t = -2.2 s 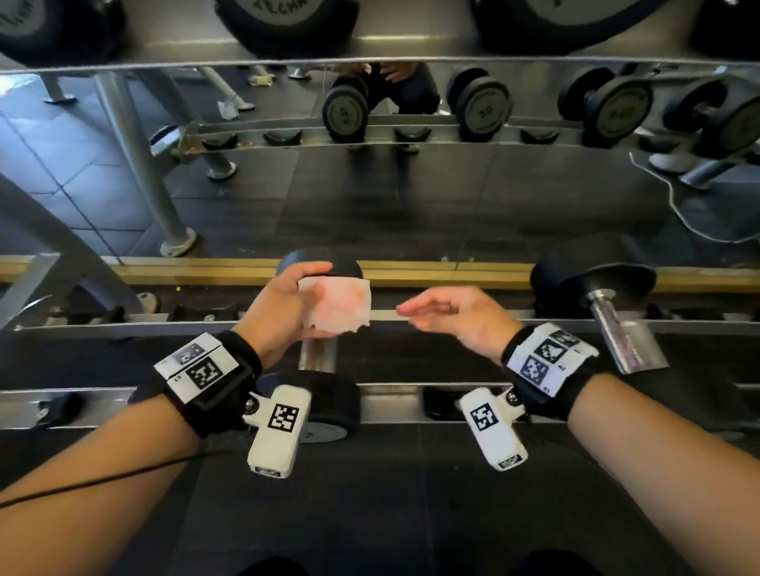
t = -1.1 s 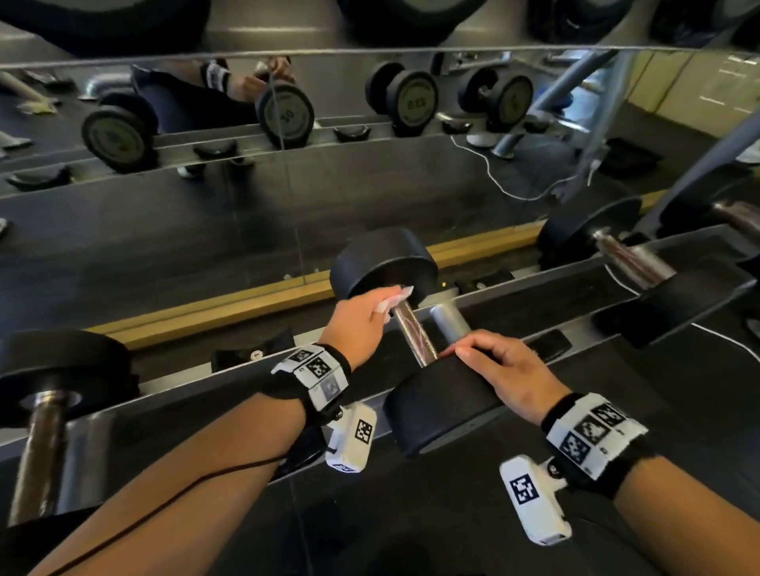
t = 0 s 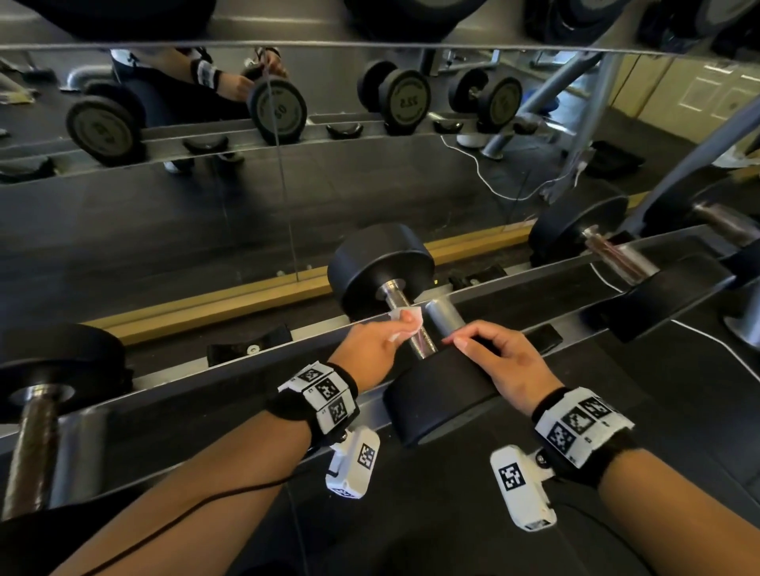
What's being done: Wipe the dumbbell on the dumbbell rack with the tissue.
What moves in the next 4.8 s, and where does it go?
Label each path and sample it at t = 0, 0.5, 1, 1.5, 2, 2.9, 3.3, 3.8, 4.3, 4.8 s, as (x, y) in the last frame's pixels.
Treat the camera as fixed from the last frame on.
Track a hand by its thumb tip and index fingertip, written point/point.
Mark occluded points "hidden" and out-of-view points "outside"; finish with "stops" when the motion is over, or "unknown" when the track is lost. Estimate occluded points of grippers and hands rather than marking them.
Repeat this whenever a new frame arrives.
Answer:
white tissue with pink stain: (407, 322) (390, 293) (420, 331) (410, 316) (380, 369) (368, 323) (396, 363) (397, 355) (395, 302) (392, 285)
left hand: (406, 333)/(416, 324) (383, 294)/(400, 275) (414, 348)/(433, 346) (417, 338)/(431, 327) (376, 343)/(399, 328) (370, 304)/(383, 298) (411, 352)/(422, 350) (407, 338)/(418, 343) (393, 322)/(411, 305) (392, 290)/(408, 284)
right hand: (455, 341)/(445, 344) (464, 345)/(471, 320) (464, 343)/(470, 321) (462, 341)/(467, 323) (461, 344)/(452, 344) stops

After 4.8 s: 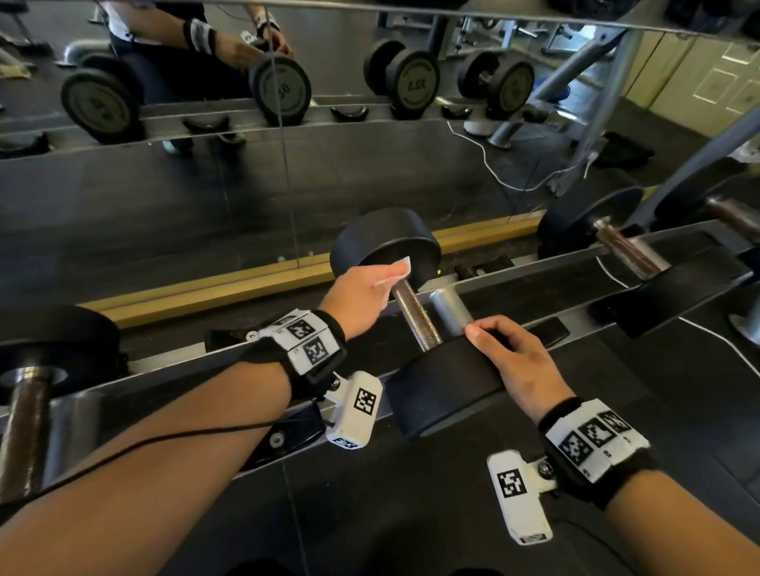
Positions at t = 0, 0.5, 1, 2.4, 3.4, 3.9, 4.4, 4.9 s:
white tissue with pink stain: (398, 272) (401, 316) (426, 307) (430, 327) (449, 295) (438, 318) (417, 292) (421, 296)
left hand: (398, 278)/(414, 272) (412, 303)/(418, 299) (414, 314)/(438, 307) (423, 324)/(444, 336) (444, 277)/(462, 287) (422, 320)/(441, 332) (402, 295)/(430, 297) (416, 277)/(429, 276)
right hand: (472, 332)/(463, 336) (474, 333)/(465, 335) (484, 341)/(488, 325) stops

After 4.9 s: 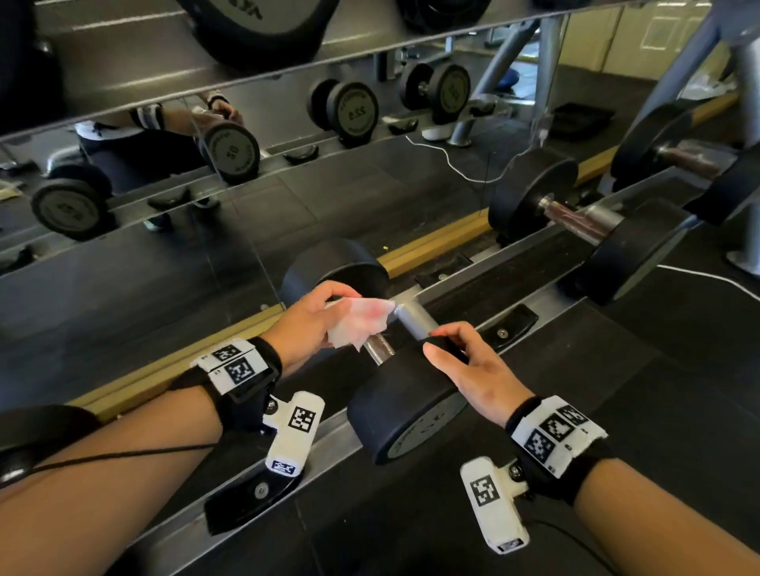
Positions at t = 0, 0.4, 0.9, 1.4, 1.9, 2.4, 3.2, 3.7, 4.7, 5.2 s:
white tissue with pink stain: (360, 321) (382, 324) (432, 307) (405, 317) (394, 324) (390, 312) (395, 333) (395, 333) (383, 322) (388, 307)
left hand: (350, 303)/(363, 300) (363, 303)/(372, 297) (363, 337)/(356, 327) (382, 366)/(389, 350) (389, 354)/(395, 347) (436, 334)/(415, 351) (429, 354)/(413, 352) (423, 358)/(414, 349) (422, 355)/(408, 353) (419, 353)/(407, 354)
right hand: (424, 349)/(429, 337) (405, 334)/(399, 302) (440, 293)/(442, 295) (397, 303)/(388, 309) (386, 317)/(373, 327) (382, 301)/(373, 311) (400, 335)/(371, 333) (400, 336)/(370, 333) (397, 332)/(359, 313) (403, 315)/(368, 301)

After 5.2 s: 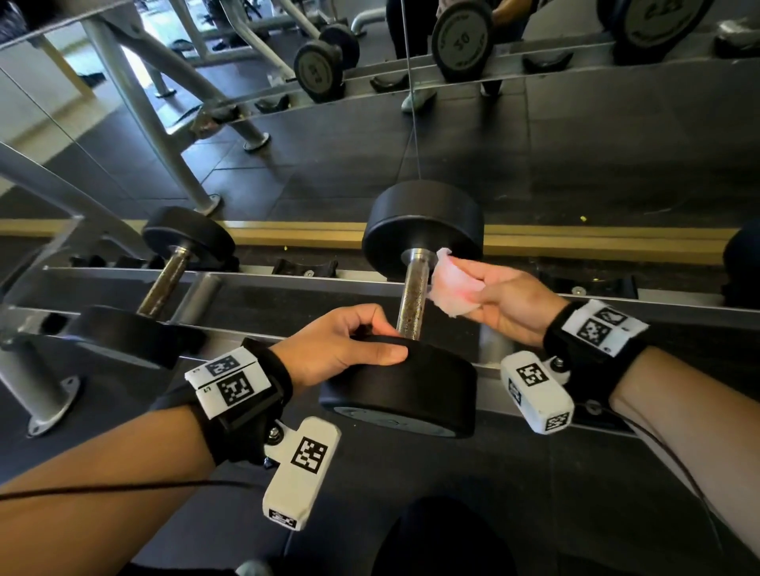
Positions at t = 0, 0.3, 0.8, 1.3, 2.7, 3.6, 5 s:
white tissue with pink stain: (455, 286) (432, 322) (435, 308) hidden hidden outside outside
left hand: (400, 352)/(395, 345) (403, 353)/(396, 346) (402, 353)/(395, 346) (394, 357)/(396, 345) outside outside outside
right hand: (464, 304)/(439, 267) (425, 321)/(406, 322) (421, 290)/(411, 311) (471, 364)/(425, 359) unknown

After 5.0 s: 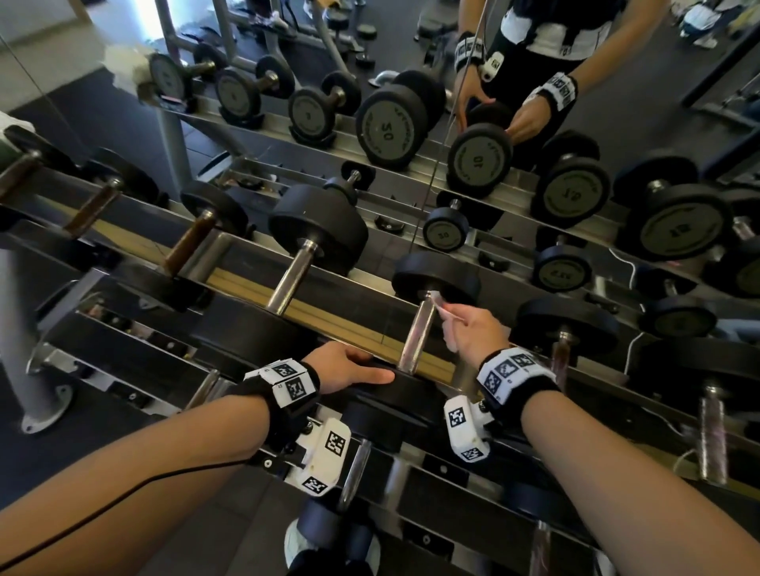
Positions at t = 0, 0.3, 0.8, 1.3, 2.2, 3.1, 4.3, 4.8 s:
white tissue with pink stain: (446, 321) (428, 321) (441, 333) (407, 323) (398, 322) (410, 329) stops
left hand: (391, 377)/(374, 362) (391, 377)/(373, 362) (392, 375)/(376, 369) (391, 379)/(374, 364) (394, 378)/(359, 352) stops
right hand: (446, 316)/(435, 306) (445, 358)/(414, 326) (441, 330)/(430, 333) (432, 323)/(408, 322) (419, 320)/(402, 314) (440, 352)/(399, 337) (444, 382)/(421, 375) (437, 348)/(404, 337)

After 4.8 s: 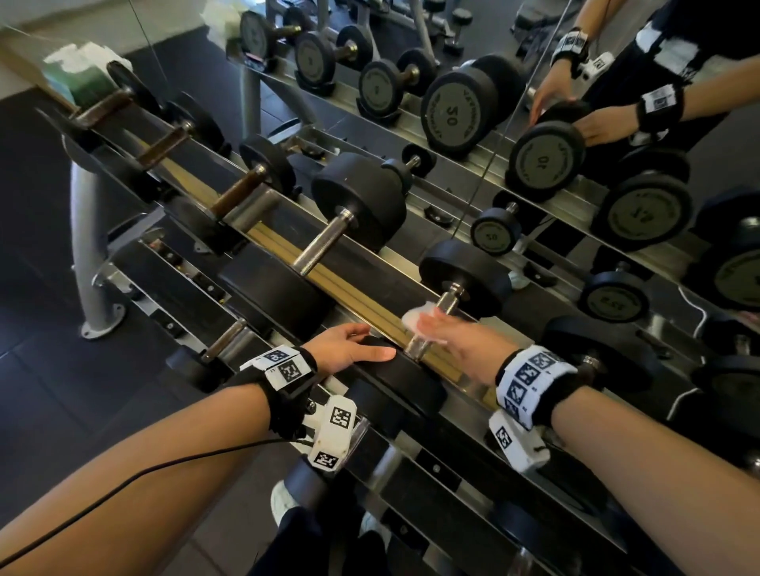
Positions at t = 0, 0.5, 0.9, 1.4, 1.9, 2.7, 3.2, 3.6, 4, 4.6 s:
white tissue with pink stain: (424, 321) (427, 351) (466, 341) (448, 333) (453, 326) (439, 349) (443, 341) (445, 360) (437, 335) (401, 311)
left hand: (390, 357)/(371, 331) (391, 360)/(378, 329) (390, 360)/(382, 329) (390, 359)/(384, 329) (389, 359)/(389, 331) (391, 358)/(391, 334) (395, 361)/(388, 337) (397, 357)/(389, 323) (422, 330)/(429, 314) (394, 300)/(409, 293)
right hand: (448, 341)/(418, 323) (434, 377)/(422, 372) (473, 335)/(458, 322) (452, 323)/(441, 311) (453, 314)/(444, 307) (433, 349)/(423, 341) (448, 331)/(438, 316) (445, 345)/(452, 341) (454, 320)/(453, 318) (437, 342)/(445, 327)

